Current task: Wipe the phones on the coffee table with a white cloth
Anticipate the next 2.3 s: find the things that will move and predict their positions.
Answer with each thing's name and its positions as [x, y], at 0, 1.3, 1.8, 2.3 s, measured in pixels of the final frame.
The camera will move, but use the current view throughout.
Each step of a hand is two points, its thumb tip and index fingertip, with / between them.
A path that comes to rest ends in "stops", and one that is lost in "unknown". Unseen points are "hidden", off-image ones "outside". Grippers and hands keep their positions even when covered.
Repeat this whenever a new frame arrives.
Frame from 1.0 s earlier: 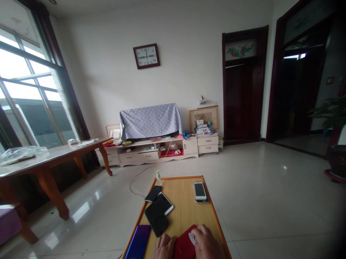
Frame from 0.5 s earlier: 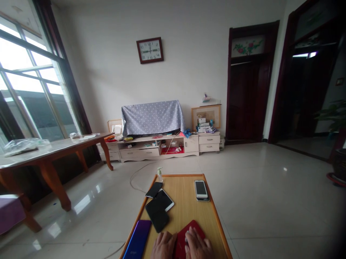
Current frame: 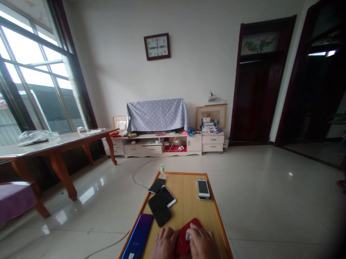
small white cloth: [188, 235] [184, 227] [178, 235] [169, 240]
left hand: [186, 258]/[181, 236] [175, 255]/[175, 240] outside/[172, 245] outside/[166, 233]
right hand: [195, 237]/[188, 234] [184, 243]/[181, 229] [180, 246]/[178, 235] [174, 248]/[171, 238]

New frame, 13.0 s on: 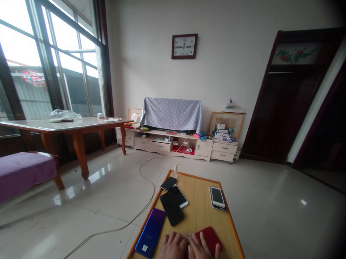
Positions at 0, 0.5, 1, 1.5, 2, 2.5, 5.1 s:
red smartphone: [203, 242] [203, 244] [202, 245] [206, 248] [205, 248] [207, 251] [195, 241]
small white cloth: hidden hidden [208, 233] [212, 236] [212, 236] [212, 236] [194, 229]
left hand: [188, 249]/[189, 245] [188, 250]/[189, 245] outside/[190, 245] outside/[192, 241] outside/[192, 232] outside/[196, 246] [188, 244]/[189, 244]

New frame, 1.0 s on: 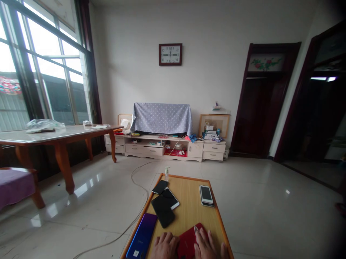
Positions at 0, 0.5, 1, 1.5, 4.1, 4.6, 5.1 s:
red smartphone: [189, 241] [192, 242] [192, 243] [193, 245] [182, 238] stops
small white cloth: [196, 229] [199, 231] [199, 231] [199, 232] [181, 227] [187, 222] [189, 222]
left hand: [182, 255]/[179, 243] outside/[180, 239] outside/[181, 230] outside/[184, 242] [176, 242]/[178, 241] stops
right hand: [197, 246]/[194, 232] [199, 246]/[198, 232] [199, 248]/[197, 232] [200, 248]/[198, 232] [187, 234]/[183, 226] [192, 231]/[187, 222] [195, 229]/[191, 221]

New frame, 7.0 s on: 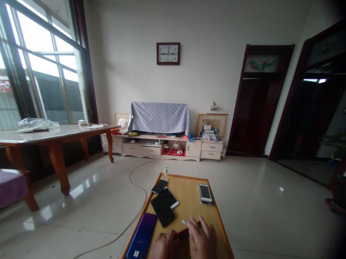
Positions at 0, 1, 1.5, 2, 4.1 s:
small white cloth: [184, 223] [173, 227] [194, 218] [183, 224] [177, 213]
right hand: [192, 232]/[186, 223] [181, 238]/[174, 230] [201, 228]/[195, 220] [189, 232]/[184, 226] [183, 222]/[178, 218]

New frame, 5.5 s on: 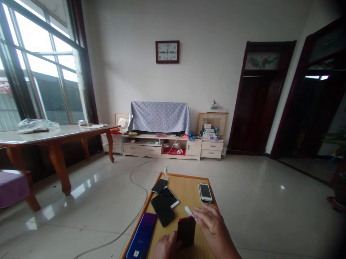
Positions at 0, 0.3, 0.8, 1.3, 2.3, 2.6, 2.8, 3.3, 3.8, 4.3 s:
red smartphone: [186, 232] [182, 235] [186, 232] [182, 236] [186, 233] [184, 235] [184, 238] [179, 241] [181, 246] [179, 245]
small white cloth: [189, 212] [177, 217] [190, 212] [175, 219] [195, 217] [190, 216] [186, 220] [180, 230] [181, 231] [177, 228]
right hand: [198, 219]/[192, 212] [185, 223]/[179, 216] [198, 220]/[193, 212] [184, 223]/[179, 217] [195, 230]/[189, 227] [192, 227]/[190, 229] [193, 230]/[190, 233] [189, 235]/[186, 238] [190, 235]/[186, 237] [183, 234]/[179, 229]

